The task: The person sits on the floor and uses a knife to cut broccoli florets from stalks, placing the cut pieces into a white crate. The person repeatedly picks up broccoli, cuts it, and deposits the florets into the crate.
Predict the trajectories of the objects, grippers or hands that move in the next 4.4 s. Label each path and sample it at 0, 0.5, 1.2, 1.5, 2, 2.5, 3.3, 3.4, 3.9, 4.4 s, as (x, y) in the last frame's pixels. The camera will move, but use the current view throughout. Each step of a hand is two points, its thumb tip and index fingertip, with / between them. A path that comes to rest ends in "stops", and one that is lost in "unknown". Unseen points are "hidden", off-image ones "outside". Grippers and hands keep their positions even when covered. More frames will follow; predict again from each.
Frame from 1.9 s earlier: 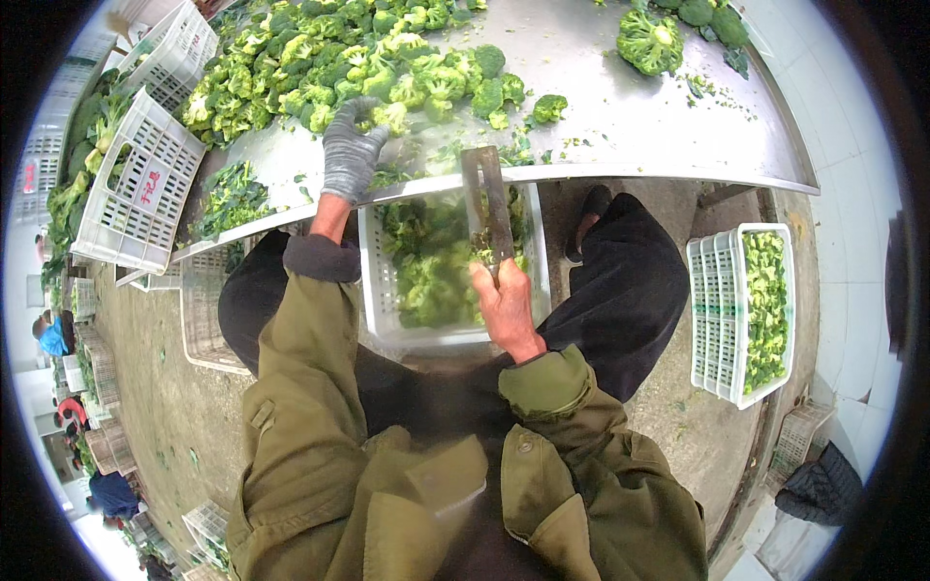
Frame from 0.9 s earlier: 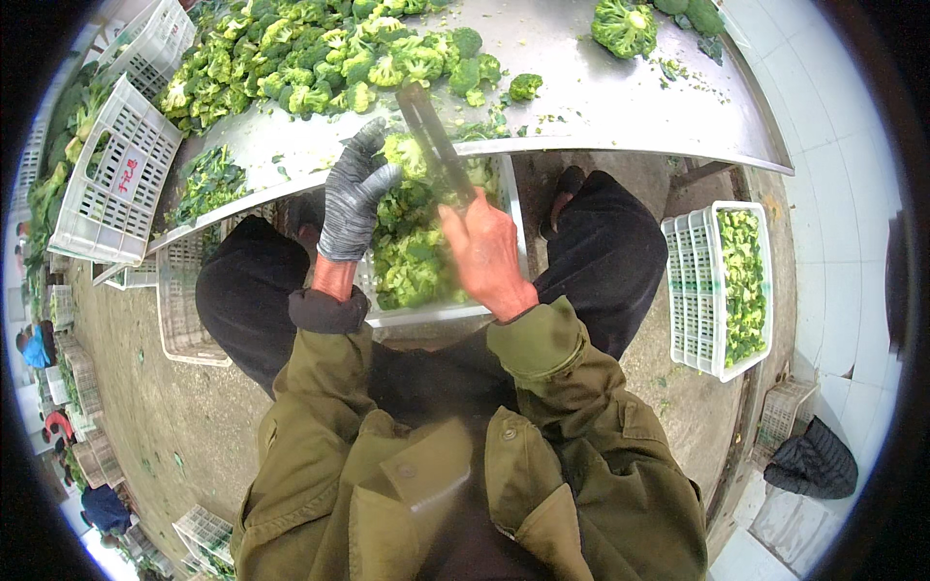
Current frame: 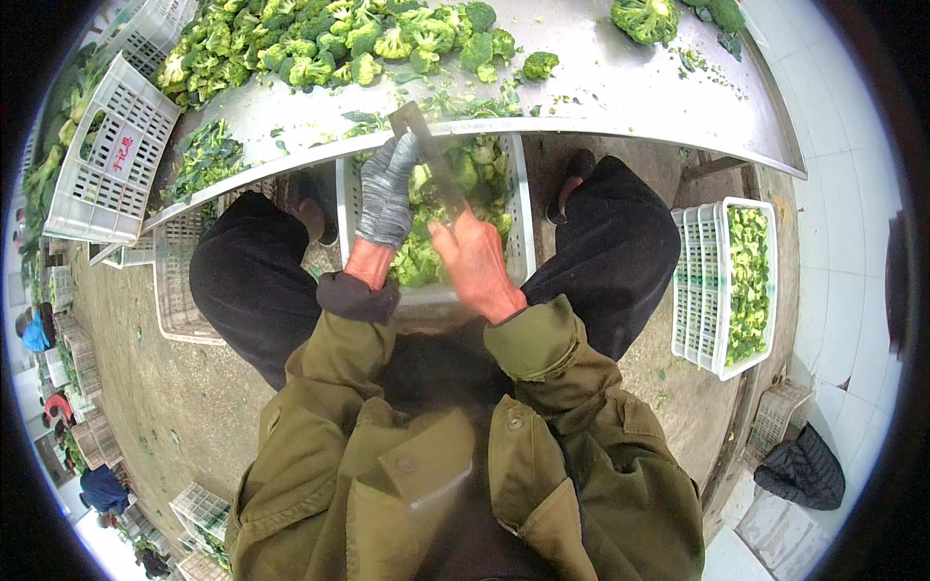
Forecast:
slotted metal knife: (429, 160) (422, 173) (422, 177) (418, 174) (485, 149) (493, 149) (445, 132) (444, 138) (464, 146) (458, 138)
pale broccoli floret: (423, 183) (417, 196) (421, 204) (418, 202) hidden hidden hidden hidden hidden hidden
large broccoli floret: (432, 33) (432, 33) (432, 33) (432, 33) (432, 33) (432, 28) (407, 138) (411, 153) (422, 169) (424, 167)
left hand: (407, 143)/(421, 141) (394, 152)/(413, 149) (404, 162)/(418, 159) (397, 163)/(421, 161) (391, 136)/(375, 108) (437, 60)/(434, 25) (386, 114)/(396, 102) (392, 132)/(399, 112) (397, 149)/(412, 133) (379, 139)/(417, 132)
right hand: (436, 225)/(442, 224) (428, 233)/(440, 236) (430, 237)/(438, 230) (426, 235)/(436, 229) (463, 210)/(468, 225) (474, 206)/(483, 232) (446, 203)/(451, 207) (443, 207)/(450, 211) (464, 213)/(471, 213) (460, 216)/(472, 214)

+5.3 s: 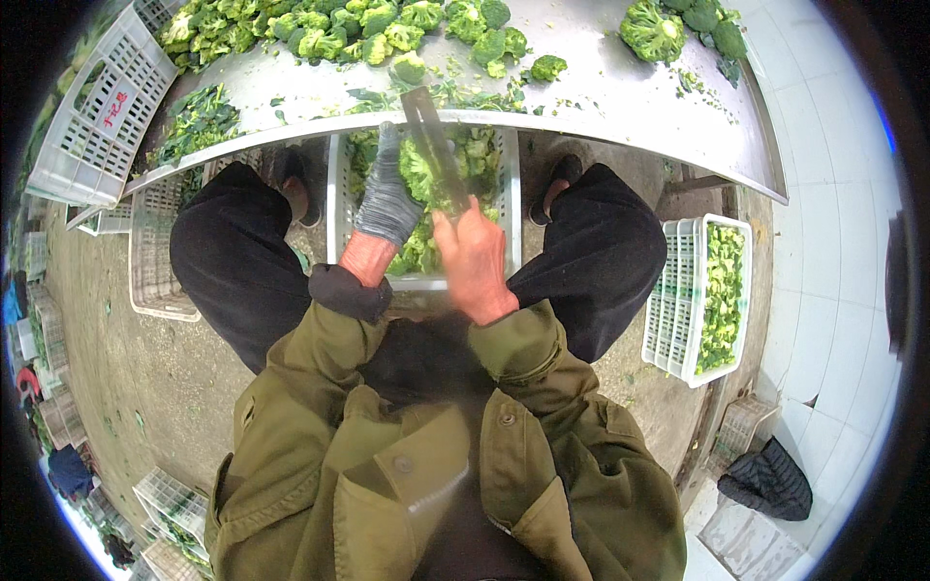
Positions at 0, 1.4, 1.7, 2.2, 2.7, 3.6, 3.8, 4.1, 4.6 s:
slotted metal knife: (436, 150) (439, 145) (436, 149) (433, 152) (429, 151) (458, 122) (450, 124) (425, 139) (448, 151)
large broccoli floret: (420, 171) (429, 176) (428, 179) (426, 182) (429, 185) (432, 175) (435, 183) (433, 194) (419, 180)
left hand: (376, 129)/(429, 131) (392, 129)/(441, 135) (394, 137)/(444, 143) (401, 137)/(443, 150) (403, 137)/(445, 151) (391, 138)/(446, 138) (394, 145)/(441, 149) (415, 163)/(434, 153) (389, 145)/(424, 147)
right hand: (438, 214)/(450, 209) (437, 210)/(446, 206) (435, 213)/(445, 210) (430, 214)/(443, 209) (429, 214)/(444, 208) (433, 194)/(444, 182) (453, 202)/(457, 190) (450, 202)/(453, 183) (440, 216)/(450, 214)

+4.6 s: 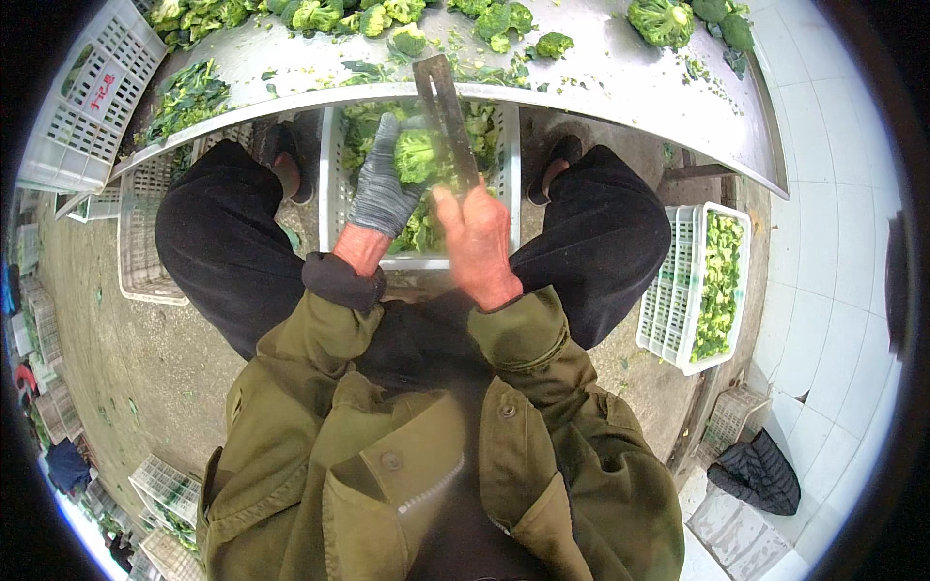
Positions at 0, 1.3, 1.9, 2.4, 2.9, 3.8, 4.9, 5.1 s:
slotted metal knife: (448, 125) (430, 140) (421, 149) (416, 147) (537, 134) (551, 143) (488, 117) (481, 122)
large broccoli floret: (416, 155) (417, 173) (412, 184) (406, 180) hidden hidden hidden hidden
dark green broccoli floret: (493, 22) (493, 22) (493, 22) (493, 22) (493, 22) (493, 22) (460, 117) (447, 125)
left hand: (385, 119)/(421, 122) (389, 127)/(429, 136) (397, 134)/(428, 146) (383, 136)/(421, 143) (402, 97)/(431, 98) (490, 36)/(473, 5) (435, 122)/(449, 98) (439, 140)/(448, 115)
right hand: (438, 193)/(448, 191) (426, 200)/(433, 197) (420, 210)/(433, 210) (417, 207)/(429, 213) (493, 183)/(492, 197) (500, 184)/(496, 194) (467, 182)/(472, 190) (464, 187)/(469, 188)

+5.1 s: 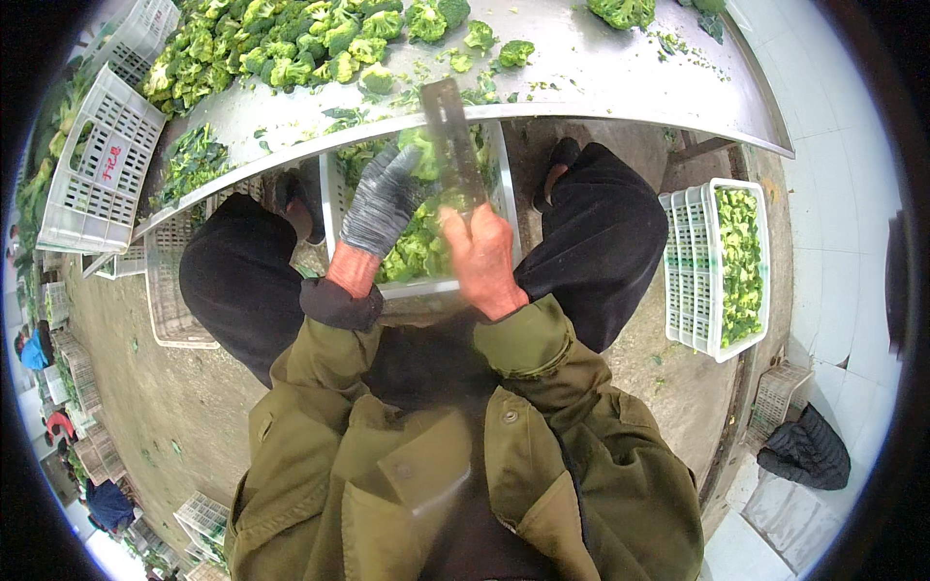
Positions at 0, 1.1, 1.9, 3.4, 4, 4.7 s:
slotted metal knife: (453, 145) (430, 167) (424, 170) (422, 174) (454, 160) (462, 156)
dark green broccoli floret: (421, 154) (419, 194) (419, 198) (408, 213) hidden hidden
small round broccoli floret: (375, 81) (375, 81) (375, 81) (375, 81) (372, 75) (368, 155)
left hand: (418, 170)/(423, 144) (388, 154)/(413, 149) (398, 153)/(415, 154) (385, 171)/(401, 168) (392, 86)/(363, 64) (363, 166)/(362, 132)
right hand: (448, 210)/(454, 210) (435, 227)/(442, 224) (425, 229)/(438, 236) (430, 233)/(442, 236) (446, 217)/(453, 235) (452, 218)/(459, 227)

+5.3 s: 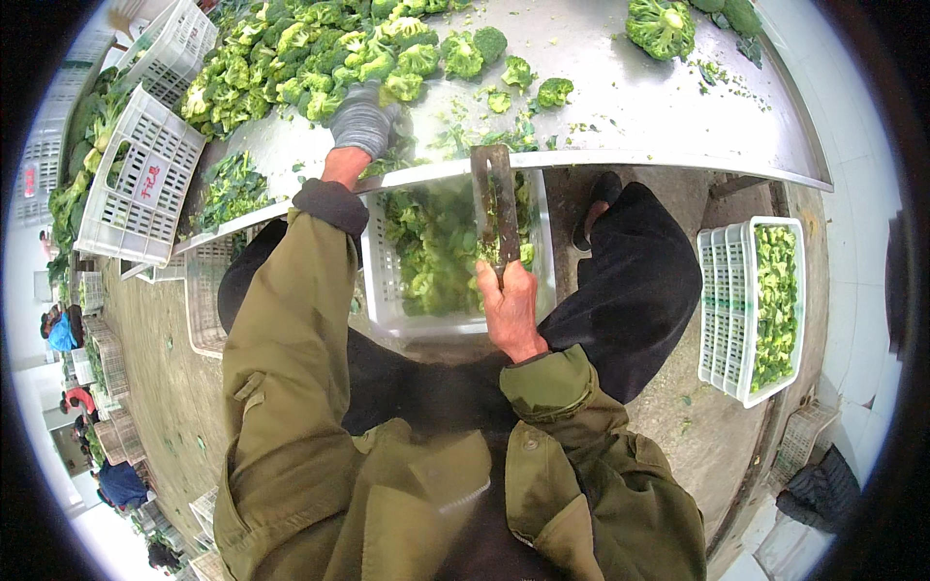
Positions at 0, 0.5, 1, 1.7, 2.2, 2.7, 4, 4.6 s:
slotted metal knife: (496, 205) (488, 201) (534, 191) (570, 191) (589, 189) (607, 193) (499, 191) (489, 195)
small pale broccoli floret: (381, 96) (373, 141) hidden hidden hidden hidden hidden hidden
small green broccoli floret: (554, 93) (554, 93) (554, 93) (554, 93) (554, 93) (554, 93) (468, 199) (462, 209)
left hand: (396, 105)/(374, 83) (368, 151)/(370, 125) (389, 231)/(382, 214) (434, 280)/(432, 252) (500, 289)/(506, 265) (513, 263)/(522, 240) (471, 204)/(471, 171) (470, 217)/(469, 185)
right hand: (483, 266)/(488, 273) (478, 266)/(487, 278) (508, 256)/(514, 268) (531, 251)/(533, 261) (545, 249)/(546, 260) (558, 246)/(557, 263) (498, 260)/(505, 261) (490, 263)/(503, 268)

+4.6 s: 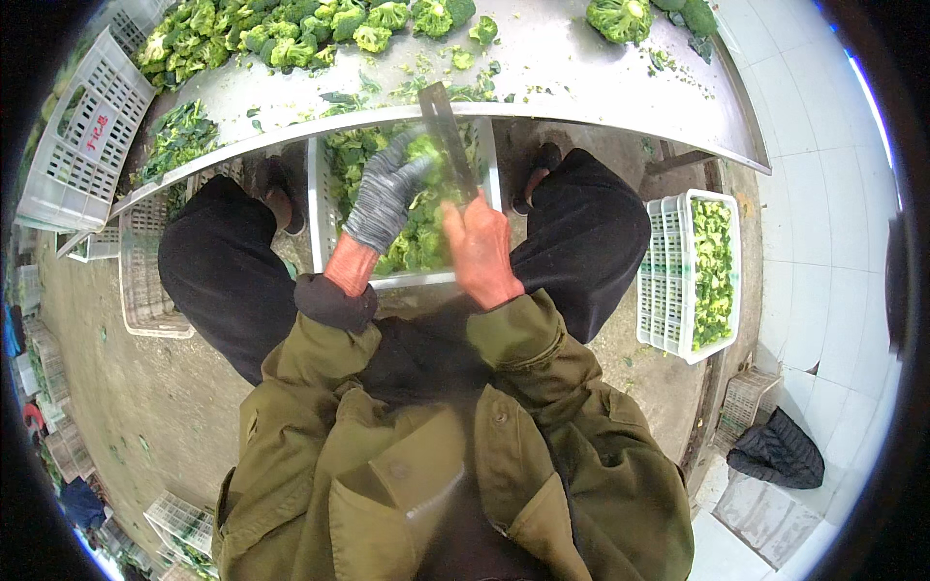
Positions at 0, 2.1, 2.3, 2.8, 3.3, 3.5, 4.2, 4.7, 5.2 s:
slotted metal knife: (449, 142) (487, 149) (488, 149) (491, 150) (475, 133) (474, 136) (467, 143) (443, 155) (435, 160)
small stalked broccoli floret: (484, 31) (484, 31) (484, 31) (468, 24) (438, 123) (439, 132) (436, 149) (416, 178) (428, 194)
left hand: (430, 161)/(429, 132) (455, 58)/(437, 34) (465, 47)/(456, 20) (461, 29)/(459, 13) (428, 142)/(429, 113) (426, 140)/(429, 118) (420, 136)/(433, 130) (396, 136)/(430, 141) (411, 155)/(443, 173)
right hand: (448, 207)/(458, 214) (460, 200)/(461, 217) (457, 200)/(464, 222) (462, 199)/(467, 226) (454, 198)/(464, 218) (462, 200)/(465, 201) (456, 208)/(466, 220) (437, 219)/(439, 217) (422, 223)/(428, 225)

